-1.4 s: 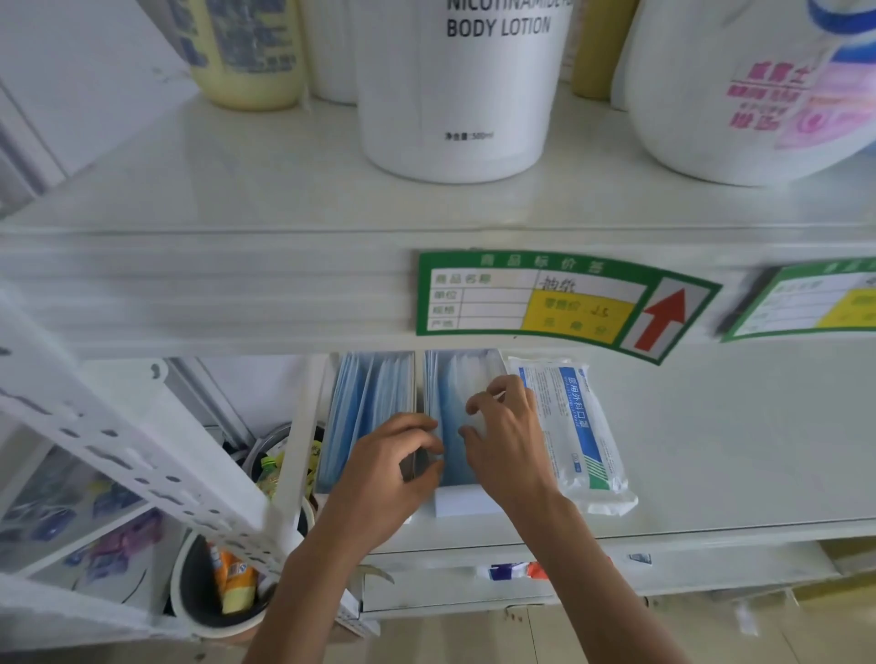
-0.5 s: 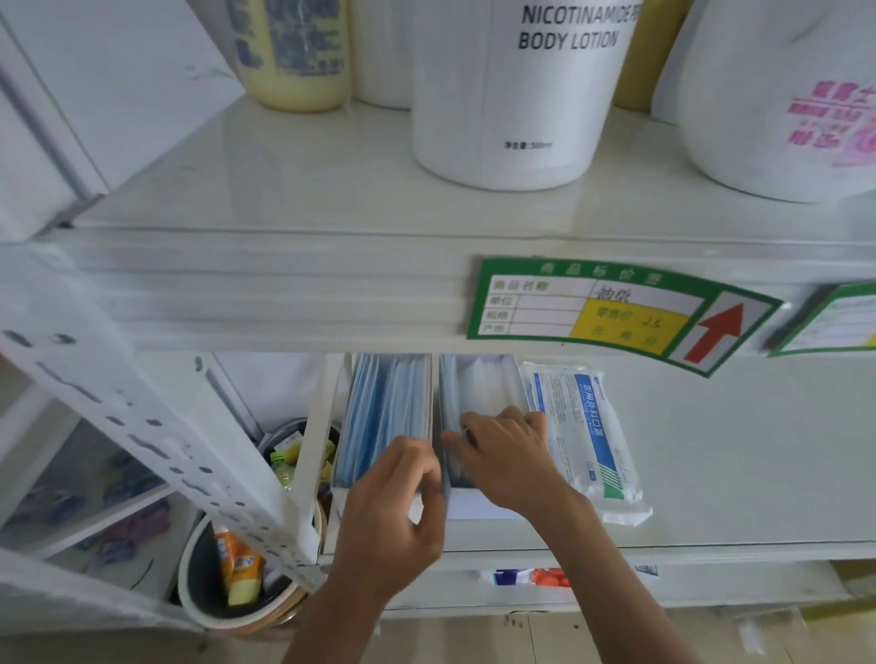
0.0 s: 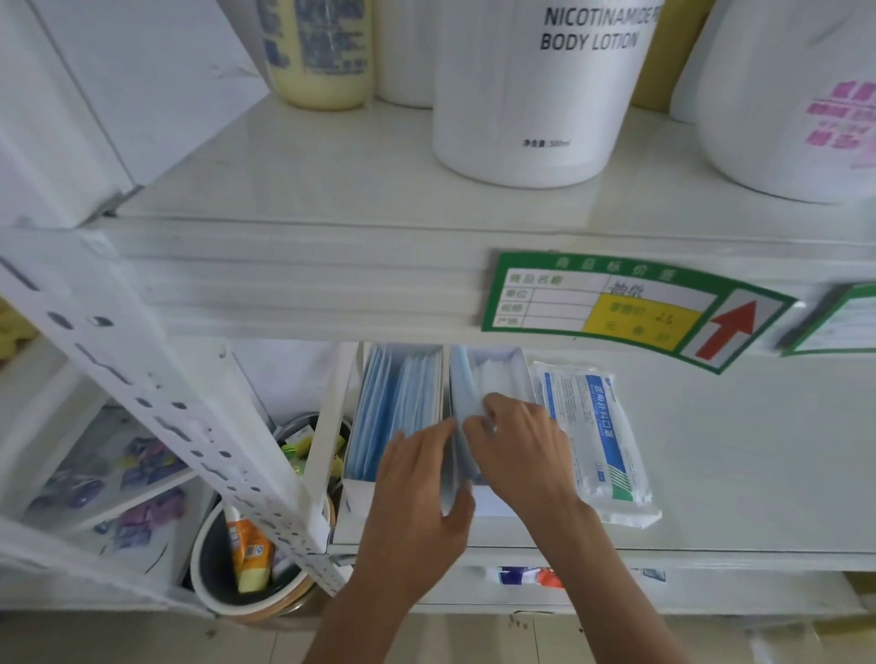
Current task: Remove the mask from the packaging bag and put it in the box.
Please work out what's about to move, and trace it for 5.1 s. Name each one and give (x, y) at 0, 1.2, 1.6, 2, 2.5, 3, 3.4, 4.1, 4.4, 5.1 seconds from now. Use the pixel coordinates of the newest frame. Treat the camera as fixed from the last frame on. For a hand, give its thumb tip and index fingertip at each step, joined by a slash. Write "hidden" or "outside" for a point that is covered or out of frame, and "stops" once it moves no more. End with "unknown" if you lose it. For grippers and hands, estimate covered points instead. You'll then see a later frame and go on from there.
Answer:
stack of wrapped blue masks: (461, 418) (466, 437) (457, 436) (393, 430) (340, 426) (389, 391) (405, 389) (399, 398) (398, 400) (367, 401)
left hand: (468, 479)/(460, 430) (412, 452)/(410, 436) (424, 450)/(403, 433) (378, 483)/(374, 446) (328, 543)/(314, 464) (376, 422)/(373, 369) (405, 429)/(395, 372) (410, 452)/(408, 412) (400, 445)/(406, 413) (362, 440)/(358, 405)
right hand: (481, 419)/(492, 441) (480, 460)/(485, 434) (475, 455)/(481, 432) (391, 449)/(392, 420) (354, 465)/(348, 427) (395, 456)/(397, 454) (414, 453)/(421, 397) (428, 443)/(422, 427) (420, 436)/(423, 422) (383, 449)/(383, 437)

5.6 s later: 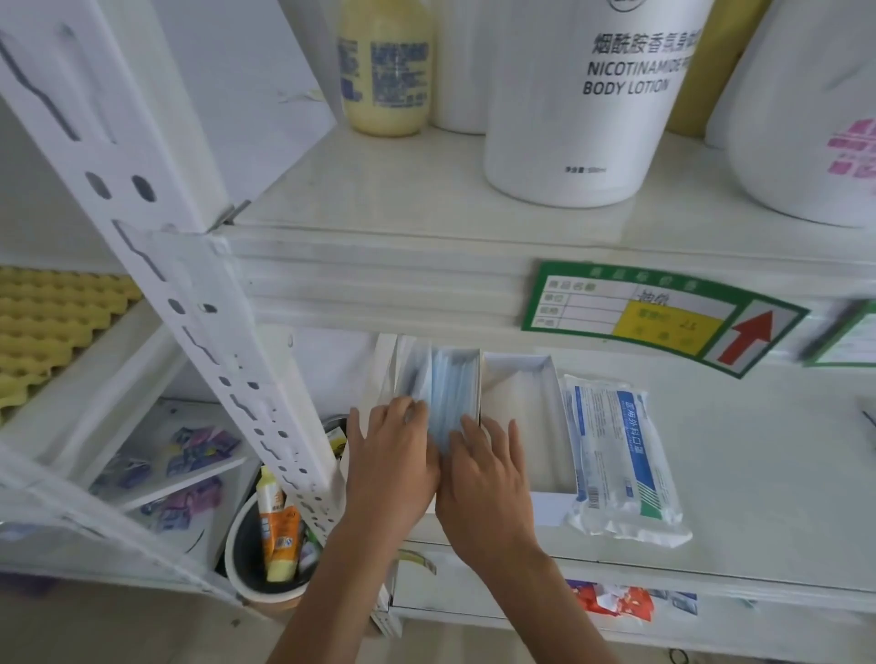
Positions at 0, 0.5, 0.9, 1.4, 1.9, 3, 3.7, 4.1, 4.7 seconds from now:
bunch of white masks: hidden hidden (455, 401) (455, 401) (452, 407) (446, 409) (513, 420) (575, 422) (503, 396)
left hand: (426, 432)/(424, 399) (430, 445)/(417, 403) (384, 447)/(401, 407) (417, 442)/(408, 421) (414, 445)/(423, 423) (426, 455)/(424, 427) (425, 451)/(419, 396) (494, 454)/(513, 426) (490, 455)/(516, 407)
right hand: (449, 461)/(452, 448) (446, 461)/(429, 405) (454, 458)/(450, 439) (432, 457)/(438, 454) (447, 463)/(457, 415) (450, 452)/(456, 429) (545, 412)/(564, 439) (602, 412)/(621, 446) (508, 442)/(510, 442)

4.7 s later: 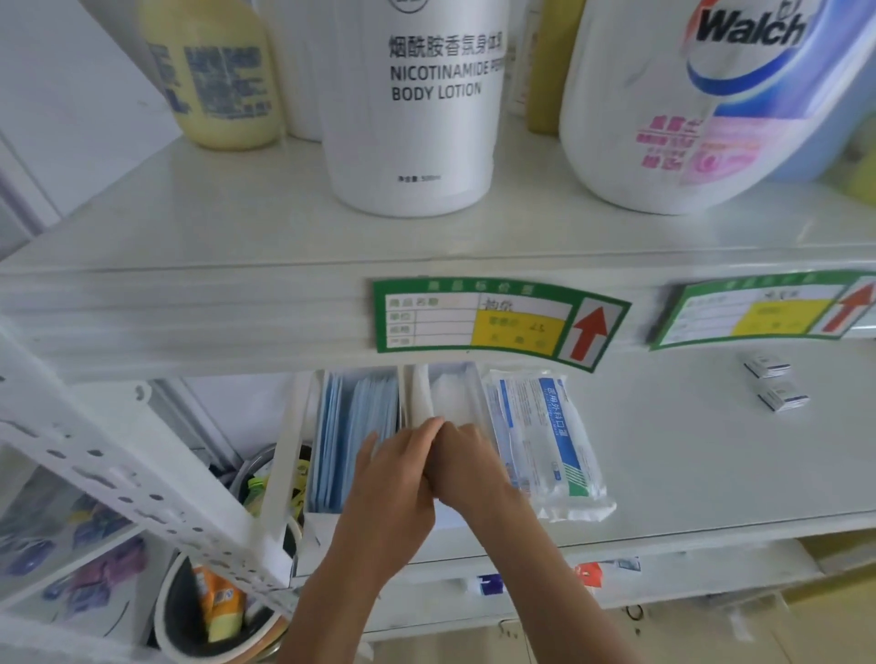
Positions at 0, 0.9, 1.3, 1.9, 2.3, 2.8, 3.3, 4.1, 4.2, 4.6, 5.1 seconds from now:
left hand: (416, 466)/(437, 413) (340, 490)/(354, 460) (344, 483)/(358, 459) (323, 485)/(336, 450) (353, 483)/(344, 443) (325, 486)/(337, 443) (333, 481)/(330, 416) (352, 475)/(319, 408) (345, 471)/(321, 409) (310, 486)/(297, 411) (339, 460)/(307, 428)
right hand: (437, 448)/(440, 447) (386, 485)/(389, 452) (397, 490)/(369, 456) (392, 496)/(353, 448) (395, 496)/(346, 450) (391, 493)/(361, 445) (393, 493)/(351, 454) (383, 500)/(341, 443) (385, 500)/(344, 448) (381, 504)/(348, 459) (381, 505)/(343, 456)

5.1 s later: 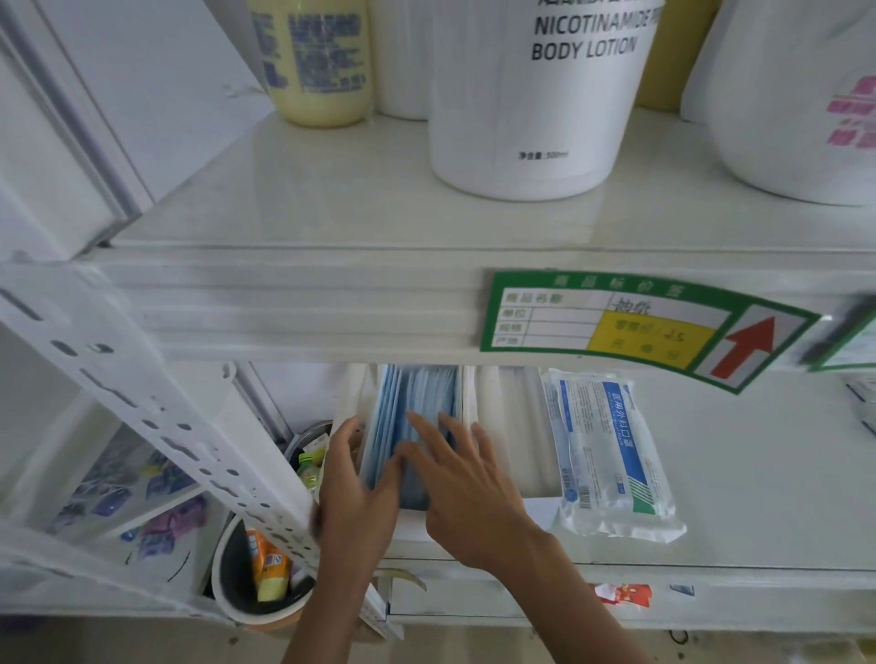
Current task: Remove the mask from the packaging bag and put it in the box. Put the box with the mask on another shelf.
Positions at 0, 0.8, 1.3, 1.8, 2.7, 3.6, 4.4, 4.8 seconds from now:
white box of blue masks: (413, 445) (419, 457) (401, 550) outside hidden hidden hidden hidden
pale box of white masks: (511, 441) (510, 459) (520, 532) outside hidden hidden hidden hidden
bunch of white masks: (483, 403) (483, 403) (493, 532) outside hidden hidden hidden hidden
left hand: (395, 449)/(365, 414) (410, 489)/(379, 461) (394, 639)/(358, 579) outside unknown
right hand: (434, 498)/(399, 445) (517, 486)/(528, 460) (561, 626)/(558, 517) outside unknown

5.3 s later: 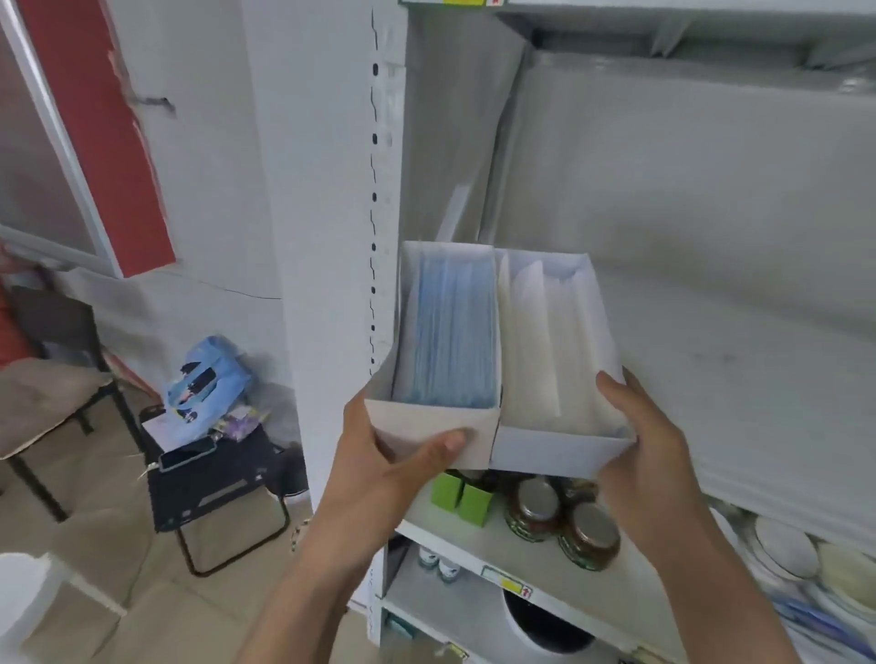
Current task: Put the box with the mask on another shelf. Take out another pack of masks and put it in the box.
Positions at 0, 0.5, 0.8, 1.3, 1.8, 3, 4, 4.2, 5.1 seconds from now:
white box of blue masks: (445, 349) (472, 298) (466, 289) (443, 304) stops
pale box of white masks: (557, 359) (545, 322) (537, 322) (535, 315) stops
bunch of white masks: (531, 342) (531, 284) (521, 277) (520, 271) hidden hidden hidden hidden hidden
left hand: (466, 443)/(413, 380) (473, 316)/(445, 311) (460, 309)/(426, 238) (597, 404)/(611, 400) outside unknown
right hand: (592, 384)/(574, 353) (530, 349)/(550, 315) (516, 343)/(555, 311) (630, 467)/(663, 455) unknown

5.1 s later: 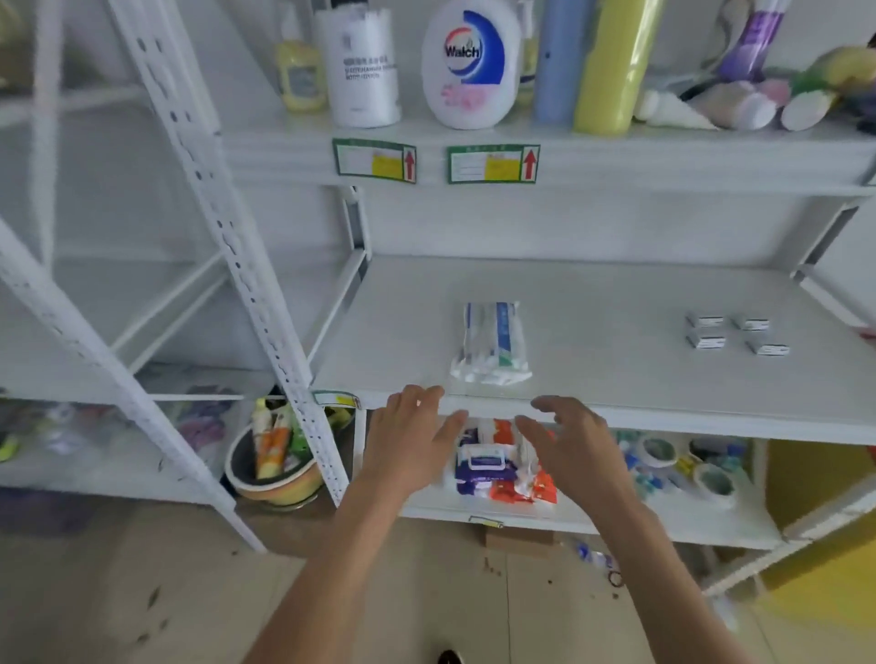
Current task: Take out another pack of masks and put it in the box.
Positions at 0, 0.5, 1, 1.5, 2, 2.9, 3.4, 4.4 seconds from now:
sealed white and blue mask pack: (491, 338) (492, 337) (478, 344) (253, 454) outside hidden hidden hidden
sealed white and blue mask pack: (491, 372) (491, 367) (480, 372) (180, 545) hidden hidden hidden hidden
left hand: (459, 411)/(441, 390) (460, 376)/(459, 349) (461, 356)/(456, 361) (197, 577)/(171, 579) unknown
right hand: (519, 414)/(528, 402) (492, 330)/(523, 337) (486, 364)/(488, 346) (279, 488)/(254, 450) outside unknown

